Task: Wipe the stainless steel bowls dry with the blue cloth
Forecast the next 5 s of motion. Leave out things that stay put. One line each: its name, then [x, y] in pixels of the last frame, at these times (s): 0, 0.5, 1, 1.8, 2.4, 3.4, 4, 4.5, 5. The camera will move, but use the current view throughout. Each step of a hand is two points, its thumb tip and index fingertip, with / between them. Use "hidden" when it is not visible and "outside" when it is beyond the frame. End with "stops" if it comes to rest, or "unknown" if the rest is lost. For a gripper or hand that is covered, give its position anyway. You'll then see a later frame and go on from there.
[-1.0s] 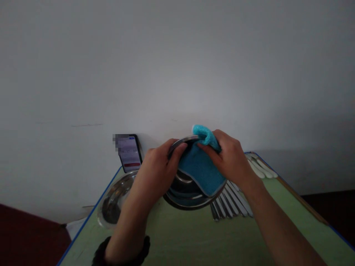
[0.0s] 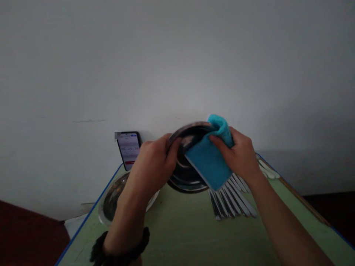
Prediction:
small stainless steel bowl: [194, 157] [195, 180] [196, 163] [195, 168] [190, 157] [192, 155] [191, 180] [196, 150] [196, 183]
blue cloth: [211, 154] [208, 168] [215, 161] [212, 162] [208, 160] [210, 158] [203, 169] [212, 153] [207, 166]
left hand: [183, 142]/[179, 151] [190, 153]/[185, 166] [184, 152]/[179, 164] [185, 155]/[179, 168] [180, 145]/[178, 159] [179, 142]/[177, 156] [189, 155]/[186, 166] [186, 141]/[183, 153] [195, 164]/[193, 173]
right hand: [212, 138]/[214, 137] [201, 151]/[204, 150] [209, 145]/[216, 148] [208, 148]/[214, 150] [207, 141]/[215, 150] [209, 139]/[218, 150] [198, 152]/[205, 154] [212, 141]/[216, 138] [204, 156]/[206, 155]

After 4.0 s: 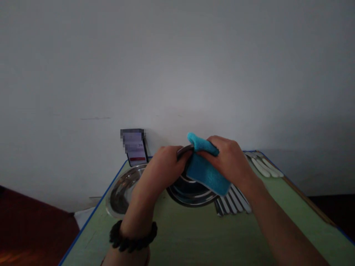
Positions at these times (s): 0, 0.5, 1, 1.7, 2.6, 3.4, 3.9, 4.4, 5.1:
small stainless steel bowl: [194, 177] [199, 147] [199, 180] [195, 150] [196, 166] [197, 172] [197, 148] [208, 177] [205, 170]
blue cloth: [206, 166] [215, 150] [209, 164] [213, 154] [213, 162] [213, 163] [212, 152] [221, 159] [219, 156]
left hand: [193, 152]/[189, 163] [190, 138]/[186, 150] [198, 161]/[195, 169] unknown
right hand: [201, 150]/[208, 151] [215, 138]/[219, 136] [207, 153]/[209, 153] [214, 141]/[217, 144] [210, 148]/[213, 150] [210, 150]/[212, 152] [215, 137]/[216, 142] [219, 150]/[217, 149] [215, 146]/[219, 146]

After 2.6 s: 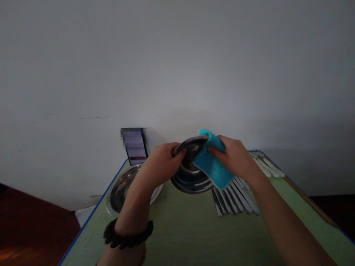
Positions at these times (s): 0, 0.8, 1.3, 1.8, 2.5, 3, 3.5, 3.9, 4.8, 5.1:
small stainless steel bowl: [196, 165] [196, 171] [197, 146] [208, 176] [205, 169] [207, 162] [203, 175] [206, 155] [213, 156] [206, 147]
blue cloth: [213, 160] [213, 161] [212, 150] [221, 157] [219, 155] [217, 146] [216, 162] [217, 141] [221, 142] [209, 146]
left hand: [186, 149]/[185, 159] [193, 154]/[190, 165] [185, 136]/[185, 143] unknown
right hand: [210, 146]/[213, 148] [210, 148]/[212, 151] [215, 136]/[216, 141] [219, 148]/[217, 147] [215, 144]/[219, 145] [215, 136]/[217, 135] [211, 149]/[214, 150] [219, 130]/[220, 137] [224, 129]/[226, 125] [211, 137]/[217, 117]

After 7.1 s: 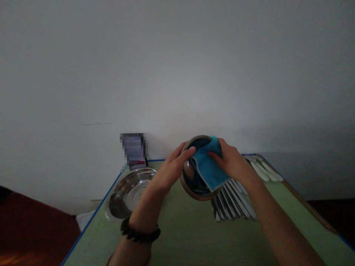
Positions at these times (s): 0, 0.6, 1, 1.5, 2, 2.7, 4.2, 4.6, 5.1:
small stainless steel bowl: [202, 168] [193, 171] [194, 154] [192, 176] [186, 149] [189, 168] [186, 177] [179, 176] [180, 159]
blue cloth: [210, 164] [205, 164] [211, 165] [208, 170] [201, 155] [208, 166] [198, 168] [189, 168] [196, 165]
left hand: [194, 148]/[199, 140] [186, 154]/[192, 147] [181, 147]/[185, 137] [190, 157]/[192, 163] [174, 139]/[176, 131] [183, 151]/[190, 145] [178, 155]/[182, 159] [176, 155]/[181, 161] [169, 145]/[172, 145]
right hand: [209, 152]/[211, 142] [204, 148]/[205, 149] [210, 154]/[210, 144] [208, 159]/[204, 154] [204, 143]/[201, 145] [205, 154]/[203, 152] [196, 151]/[205, 148] [188, 156]/[195, 154] [198, 148]/[204, 147]

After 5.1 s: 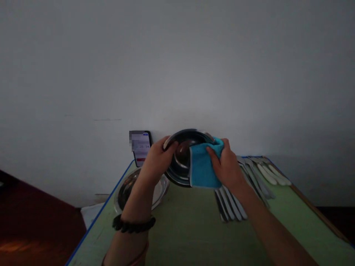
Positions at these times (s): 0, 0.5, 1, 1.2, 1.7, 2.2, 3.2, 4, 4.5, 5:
small stainless steel bowl: [190, 157] [199, 187] [195, 152] [202, 171] [198, 154] [202, 182] [204, 153] [201, 167] [202, 154] [210, 185]
blue cloth: [205, 163] [217, 177] [212, 160] [223, 169] [217, 158] [221, 173] [224, 161] [214, 162] [223, 161] [221, 169]
left hand: [180, 143]/[182, 143] [203, 158]/[189, 166] [180, 134]/[172, 150] [195, 148]/[183, 158] [184, 135]/[175, 150] [203, 155]/[191, 161] [190, 141]/[184, 151] [192, 144]/[188, 152] [189, 144]/[184, 154] [205, 160]/[202, 167]
right hand: [209, 147]/[214, 146] [206, 160]/[213, 157] [216, 142]/[222, 143] [214, 151]/[221, 149] [216, 141]/[221, 142] [211, 160]/[218, 153] [222, 143]/[231, 143] [212, 145]/[219, 147] [219, 147]/[221, 143] [213, 156]/[219, 154]

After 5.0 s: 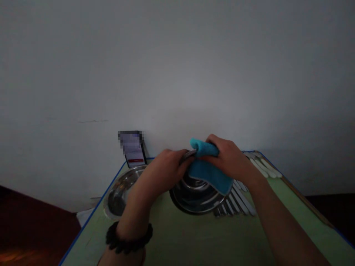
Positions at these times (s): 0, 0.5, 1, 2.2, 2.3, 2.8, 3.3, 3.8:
small stainless steel bowl: [198, 183] [186, 136] [199, 151] [189, 137] [189, 137] [194, 166] [191, 152] [188, 152]
blue cloth: [210, 167] [194, 156] [221, 158] [203, 152] [201, 154] [213, 162] [211, 150] [208, 159]
left hand: [193, 159]/[191, 165] [169, 136]/[170, 141] [188, 150]/[187, 154] [172, 133]/[172, 125] [175, 135]/[170, 124] [190, 151]/[194, 137] [178, 135]/[180, 125] [177, 138]/[176, 124]
right hand: [201, 154]/[207, 151] [202, 141]/[199, 141] [215, 144]/[213, 135] [204, 139]/[200, 139] [201, 143]/[199, 141] [207, 153]/[204, 142] [208, 138]/[216, 136] [205, 148]/[204, 139]

